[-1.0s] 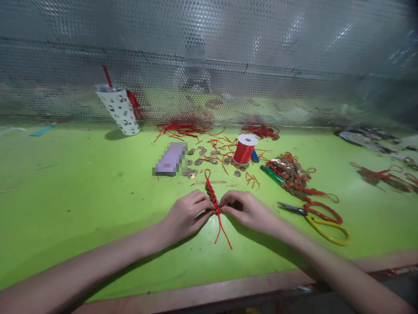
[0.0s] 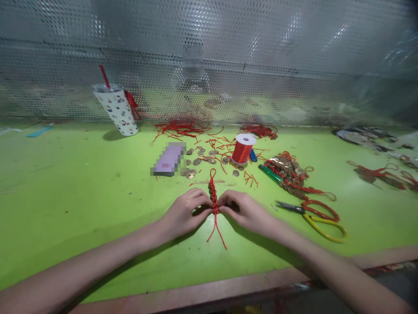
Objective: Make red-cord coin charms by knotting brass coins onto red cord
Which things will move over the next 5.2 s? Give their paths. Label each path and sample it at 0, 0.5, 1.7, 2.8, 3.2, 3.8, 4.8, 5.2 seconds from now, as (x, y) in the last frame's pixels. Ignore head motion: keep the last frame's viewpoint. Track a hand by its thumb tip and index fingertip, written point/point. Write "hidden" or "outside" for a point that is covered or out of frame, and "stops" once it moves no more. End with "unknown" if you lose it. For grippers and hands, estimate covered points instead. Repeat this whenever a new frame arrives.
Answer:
left hand: (211, 209)/(214, 210) (211, 208)/(211, 211) (198, 200)/(198, 205) (205, 210)/(209, 209) (205, 214)/(211, 213) (206, 213)/(203, 217) (210, 206)/(212, 208) (211, 209)/(214, 211)

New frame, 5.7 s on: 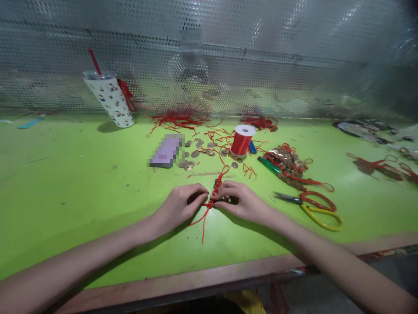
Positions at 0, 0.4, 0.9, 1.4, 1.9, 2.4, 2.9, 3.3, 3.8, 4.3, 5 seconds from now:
left hand: (206, 195)/(209, 198) (206, 197)/(208, 197) (205, 201)/(209, 205) (205, 201)/(207, 204) (208, 204)/(211, 206) (209, 201)/(210, 204) (209, 203)/(211, 208) (209, 202)/(210, 204) (208, 204)/(210, 209) (209, 203)/(212, 202) (209, 202)/(213, 199)

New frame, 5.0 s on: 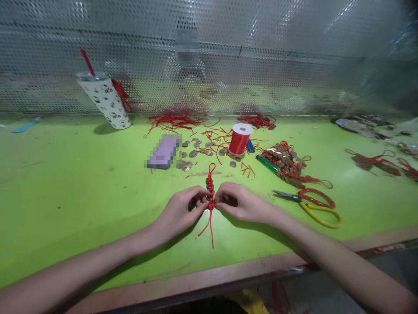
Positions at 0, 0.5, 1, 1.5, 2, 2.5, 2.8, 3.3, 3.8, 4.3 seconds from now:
left hand: (208, 202)/(211, 199) (208, 202)/(211, 199) (208, 202)/(211, 201) (207, 202)/(211, 201) (208, 202)/(211, 201) (206, 203)/(207, 201) (205, 202)/(202, 206) (203, 197)/(203, 201) (211, 200)/(212, 197) (213, 203)/(214, 199)
right hand: (216, 205)/(217, 206) (217, 205)/(215, 205) (215, 201)/(217, 204) (215, 203)/(216, 204) (223, 196)/(224, 201) (223, 196)/(223, 194) (218, 200)/(219, 202) (218, 198)/(217, 201) (213, 201)/(210, 203) (211, 198)/(211, 199)

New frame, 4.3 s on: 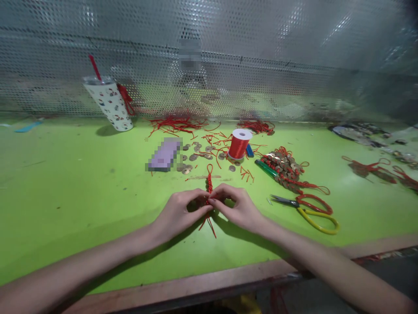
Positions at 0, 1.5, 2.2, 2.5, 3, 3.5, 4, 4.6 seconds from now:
red cord coin charm: (209, 193) (211, 199) (209, 201) (211, 198) (211, 198) (214, 198) (216, 198) (212, 178)
red and yellow scissors: (301, 207) (301, 207) (301, 207) (301, 207) (301, 207) (301, 207) (301, 206) (268, 192)
left hand: (212, 206)/(213, 202) (207, 206)/(212, 204) (209, 202)/(210, 202) (209, 202)/(210, 201) (209, 202)/(209, 202) (207, 203)/(207, 207) (206, 204)/(206, 208) (207, 181)/(208, 183)
right hand: (211, 201)/(210, 203) (206, 206)/(213, 208) (211, 197)/(216, 207) (214, 193)/(218, 203) (214, 192)/(217, 200) (237, 186)/(239, 190) (309, 215)/(308, 209) (257, 200)/(268, 197)

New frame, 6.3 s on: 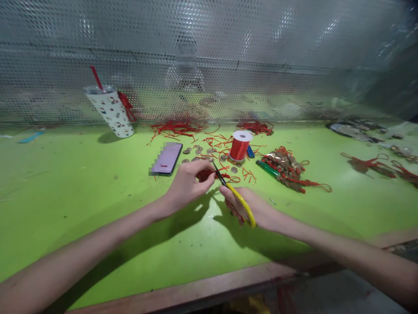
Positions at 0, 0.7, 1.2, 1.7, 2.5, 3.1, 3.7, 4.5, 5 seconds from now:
red cord coin charm: (214, 176) (215, 175) (218, 181) (219, 183) (218, 183) (217, 189) (214, 194) (208, 190) (208, 192)
red and yellow scissors: (229, 188) (233, 188) (237, 191) (236, 191) (235, 190) (270, 201) (273, 199) stops
left hand: (214, 174)/(216, 177) (214, 173)/(216, 176) (216, 178)/(218, 181) (216, 181)/(220, 184) (215, 180)/(218, 184) (210, 188)/(212, 190) (211, 194)/(214, 195) (209, 192)/(211, 190) (209, 193)/(210, 191)
right hand: (215, 192)/(231, 209) (217, 192)/(236, 212) (221, 197)/(241, 214) (220, 196)/(240, 212) (220, 192)/(242, 210) (271, 203)/(279, 203) (216, 189)/(217, 195) (211, 186)/(211, 192) (211, 186)/(214, 192)

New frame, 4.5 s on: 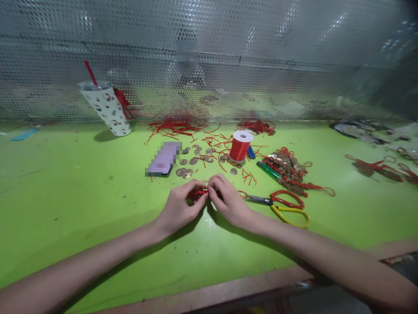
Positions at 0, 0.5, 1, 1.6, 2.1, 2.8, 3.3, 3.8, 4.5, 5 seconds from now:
red cord coin charm: (206, 193) (206, 195) (215, 195) (216, 195) (213, 195) (212, 195) stops
green lighter: (268, 170) (268, 170) (268, 170) (256, 163) (228, 182) (224, 187) (222, 191) stops
right hand: (209, 189)/(210, 195) (209, 188)/(213, 195) (232, 171)/(236, 176) (257, 170)/(256, 165) (217, 183)/(228, 188) (218, 194)/(225, 192) (217, 198)/(223, 195) stops

